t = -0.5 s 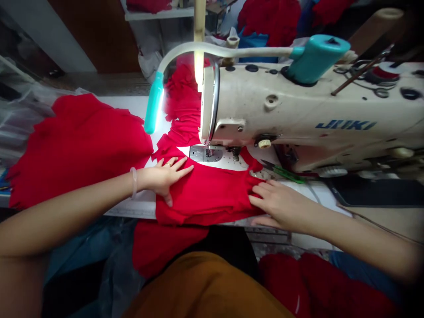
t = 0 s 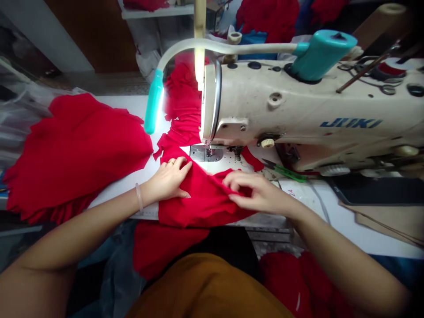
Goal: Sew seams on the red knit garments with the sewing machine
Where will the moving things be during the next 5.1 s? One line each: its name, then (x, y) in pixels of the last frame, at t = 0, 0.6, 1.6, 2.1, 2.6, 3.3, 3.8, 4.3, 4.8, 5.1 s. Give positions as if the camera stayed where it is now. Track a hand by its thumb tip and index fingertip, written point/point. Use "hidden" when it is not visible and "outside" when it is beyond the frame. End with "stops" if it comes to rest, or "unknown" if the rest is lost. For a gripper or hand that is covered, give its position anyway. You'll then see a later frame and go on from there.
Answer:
red knit garment: (204, 196) (207, 192) (203, 187) stops
red knit fabric panel: (162, 246) (162, 246) (162, 246) (162, 246) (165, 245) (171, 260) (180, 253) (178, 267) (178, 270) (177, 264)
left hand: (187, 192)/(191, 163) (188, 193)/(190, 162) (186, 186)/(193, 155) (182, 183)/(194, 154) (185, 231)/(186, 220) (179, 238)/(174, 224) (182, 226)/(175, 215) (217, 271)/(213, 258) (191, 247)/(182, 242) (176, 238)/(173, 238)
right hand: (225, 193)/(233, 198) (238, 174)/(240, 172) (218, 198)/(223, 198) (221, 184)/(217, 174) unknown

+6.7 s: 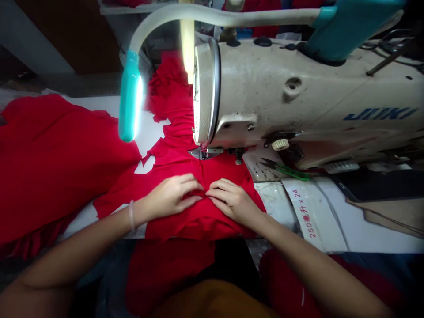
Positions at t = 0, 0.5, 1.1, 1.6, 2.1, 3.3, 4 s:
red knit garment: (215, 196) (215, 197) (212, 195) (208, 176) (213, 176) (208, 193) (205, 193)
red knit fabric panel: (166, 178) (164, 180) (162, 176) (167, 161) (171, 146) hidden hidden
left hand: (200, 190)/(203, 186) (195, 201)/(204, 198) (190, 193)/(201, 193) unknown
right hand: (211, 196)/(204, 197) (211, 198)/(204, 198) (216, 194)/(210, 170) (228, 168)/(226, 162) (356, 174)/(354, 169) (210, 169)/(209, 155) (226, 184)/(209, 180)

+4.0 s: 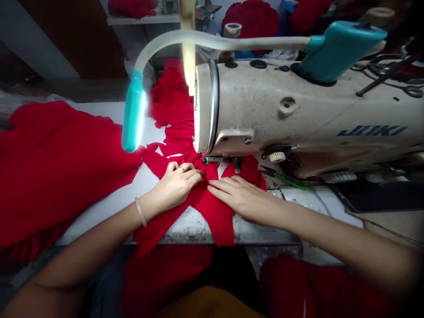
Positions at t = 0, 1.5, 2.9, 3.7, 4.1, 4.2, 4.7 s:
red knit garment: (204, 199) (205, 207) (203, 195) (207, 197) (213, 211) (212, 204) (210, 200)
left hand: (191, 181)/(198, 183) (199, 264)/(196, 246) (187, 226)/(204, 217) (189, 187)/(202, 178) (193, 178)/(201, 170) (197, 186)/(202, 181) (194, 187)/(193, 188)
right hand: (225, 190)/(208, 186) (197, 268)/(197, 270) (223, 224)/(214, 211) (243, 205)/(243, 212) (213, 288)/(223, 272) (202, 280)/(215, 260) (205, 267)/(206, 228)

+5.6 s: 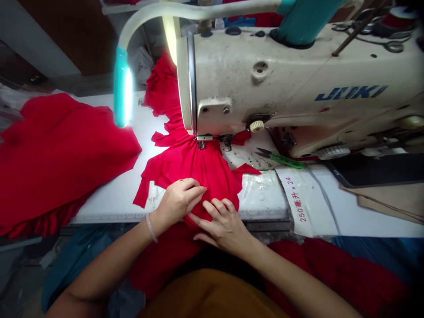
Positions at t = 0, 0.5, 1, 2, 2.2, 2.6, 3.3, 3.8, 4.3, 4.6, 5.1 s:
red knit garment: (202, 177) (203, 174) (200, 179) (199, 170) (199, 169) (198, 177) (190, 185) (185, 184) (187, 181) (185, 176) (174, 180)
left hand: (202, 191)/(206, 190) (199, 195)/(206, 190) (193, 174)/(199, 170) (191, 161)/(186, 166) (195, 164)/(197, 157) (187, 178)/(191, 175) (192, 163)/(192, 153) (186, 157)/(187, 148) (195, 161)/(186, 136) (190, 163)/(183, 144) (173, 174)/(170, 171)
right hand: (194, 234)/(190, 214) (198, 231)/(197, 212) (208, 165)/(200, 154) (219, 155)/(218, 153) (206, 162)/(205, 157) (206, 198)/(208, 200) (201, 186)/(202, 182) (196, 197)/(193, 187) (203, 175)/(199, 166) (203, 184)/(205, 181) (201, 206)/(190, 198)

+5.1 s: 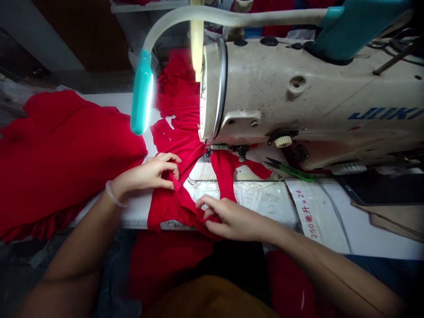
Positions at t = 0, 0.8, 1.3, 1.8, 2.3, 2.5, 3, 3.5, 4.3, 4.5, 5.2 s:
red knit garment: (182, 187) (200, 180) (204, 182) (205, 180) (205, 179) (205, 179) (206, 182) (206, 180) (208, 182) (206, 185) (206, 178)
left hand: (181, 181)/(177, 178) (201, 148)/(202, 145) (210, 168)/(205, 148) (210, 167)/(206, 145) (211, 166)/(206, 145) (210, 167)/(206, 145) (211, 172)/(204, 148) (211, 169)/(206, 146) (214, 158)/(208, 154) (214, 152)/(204, 150) (198, 147)/(199, 151)
right hand: (210, 217)/(199, 208) (216, 186)/(214, 180) (215, 175)/(211, 161) (216, 174)/(212, 159) (216, 174)/(211, 159) (216, 174)/(212, 160) (217, 176)/(212, 165) (218, 175)/(213, 159) (217, 177)/(211, 167) stops

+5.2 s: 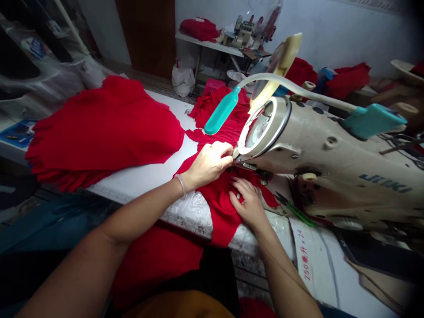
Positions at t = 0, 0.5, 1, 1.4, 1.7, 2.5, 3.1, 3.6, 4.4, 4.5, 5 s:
red knit garment: (222, 190) (220, 191) (220, 191) (220, 191) (220, 190) (217, 186) (217, 186) (214, 184) (222, 191) (221, 192) (217, 186)
left hand: (232, 160)/(229, 163) (244, 124)/(259, 117) (238, 124)/(254, 119) (239, 123)/(255, 119) (238, 122)/(255, 123) (234, 113)/(243, 114) unknown

